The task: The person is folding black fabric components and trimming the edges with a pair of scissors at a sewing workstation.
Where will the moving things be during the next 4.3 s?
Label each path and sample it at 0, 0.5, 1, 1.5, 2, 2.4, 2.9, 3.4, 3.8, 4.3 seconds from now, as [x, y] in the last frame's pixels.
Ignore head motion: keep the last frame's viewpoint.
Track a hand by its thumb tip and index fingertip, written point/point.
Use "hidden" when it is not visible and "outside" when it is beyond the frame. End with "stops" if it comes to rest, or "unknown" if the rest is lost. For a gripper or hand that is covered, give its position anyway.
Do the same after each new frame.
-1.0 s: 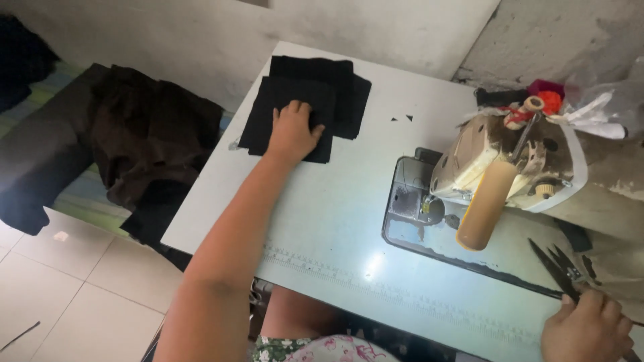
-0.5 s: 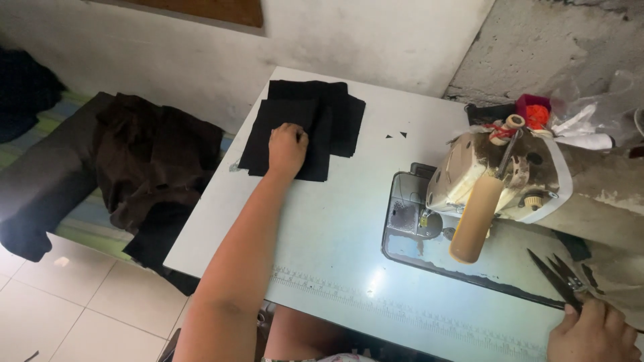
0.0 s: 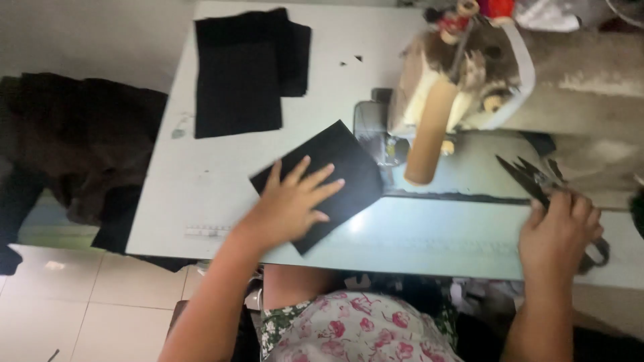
black rectangular fabric piece: [320, 185] [375, 218] [373, 218] [365, 217] [362, 214] [367, 214] [360, 209] stops
small red marking chalk: hidden hidden hidden hidden hidden hidden hidden [639, 221] [536, 220] [397, 241]
left hand: [324, 213]/[340, 183] [348, 292]/[360, 241] [341, 218]/[335, 200] [330, 229]/[339, 215] [329, 212]/[331, 204] [338, 211]/[348, 197] [371, 228]/[380, 196] [370, 221]/[377, 192] [396, 223]/[394, 190] [393, 231]/[387, 192]
right hand: [539, 203]/[550, 199] [434, 263]/[430, 233] [418, 231]/[428, 213] [407, 216]/[417, 215] [406, 212]/[410, 218] [405, 213]/[409, 210] outside outside [545, 229]/[543, 231] [401, 243]/[403, 246]

